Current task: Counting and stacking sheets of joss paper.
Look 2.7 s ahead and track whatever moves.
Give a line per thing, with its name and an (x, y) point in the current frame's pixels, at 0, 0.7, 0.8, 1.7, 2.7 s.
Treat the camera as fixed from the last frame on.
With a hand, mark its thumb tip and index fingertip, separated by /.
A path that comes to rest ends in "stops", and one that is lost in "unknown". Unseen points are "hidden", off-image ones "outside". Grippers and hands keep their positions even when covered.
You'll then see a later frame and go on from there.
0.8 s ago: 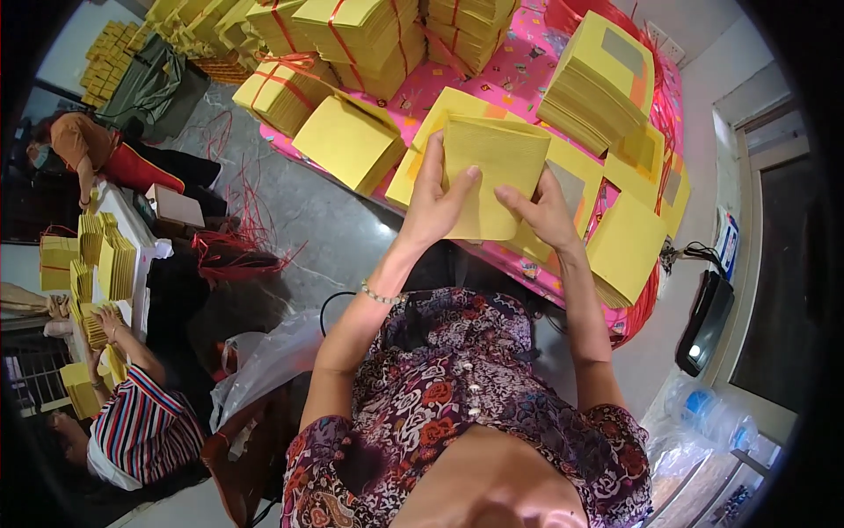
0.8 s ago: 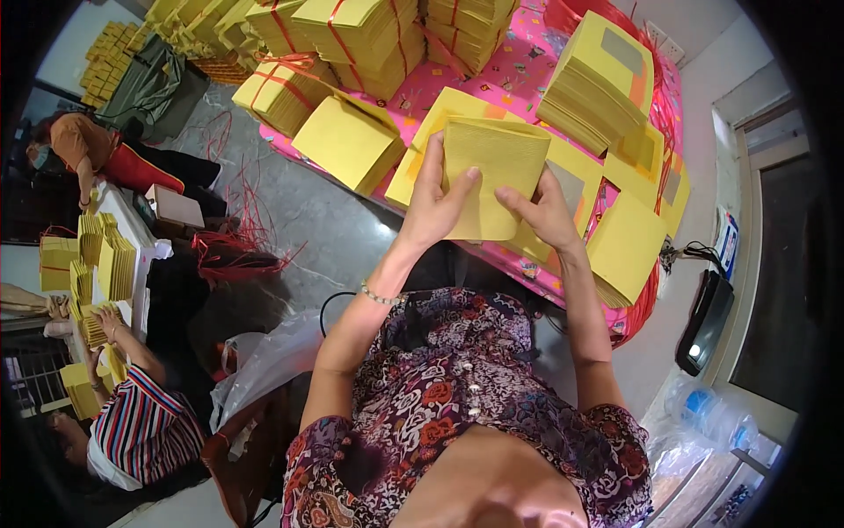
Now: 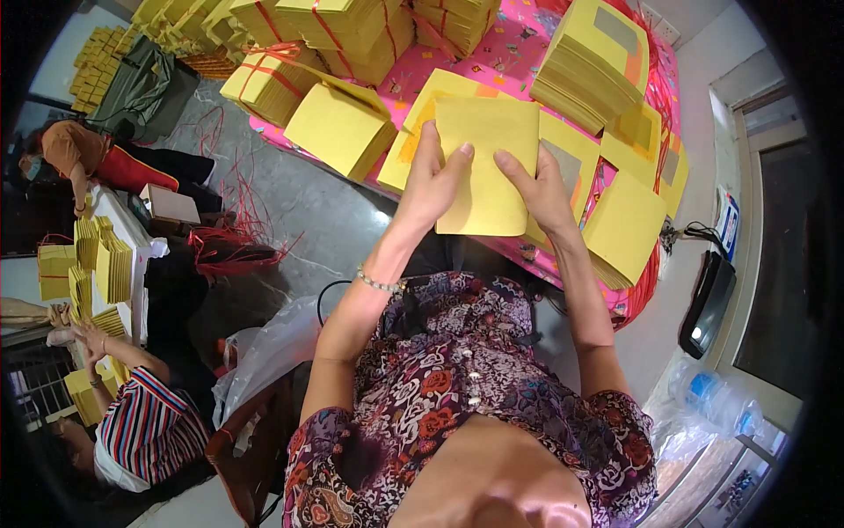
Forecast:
stack of yellow joss paper: (485, 166) (478, 164) (476, 164) (474, 176) (449, 178)
left hand: (470, 146)/(458, 113) (464, 139)/(460, 126) (462, 140)/(459, 128) (462, 155)/(453, 128) (430, 159)/(428, 140)
right hand: (496, 156)/(494, 135) (494, 138)/(481, 138) (495, 136)/(480, 140) (504, 135)/(490, 129) (477, 169)/(476, 178)

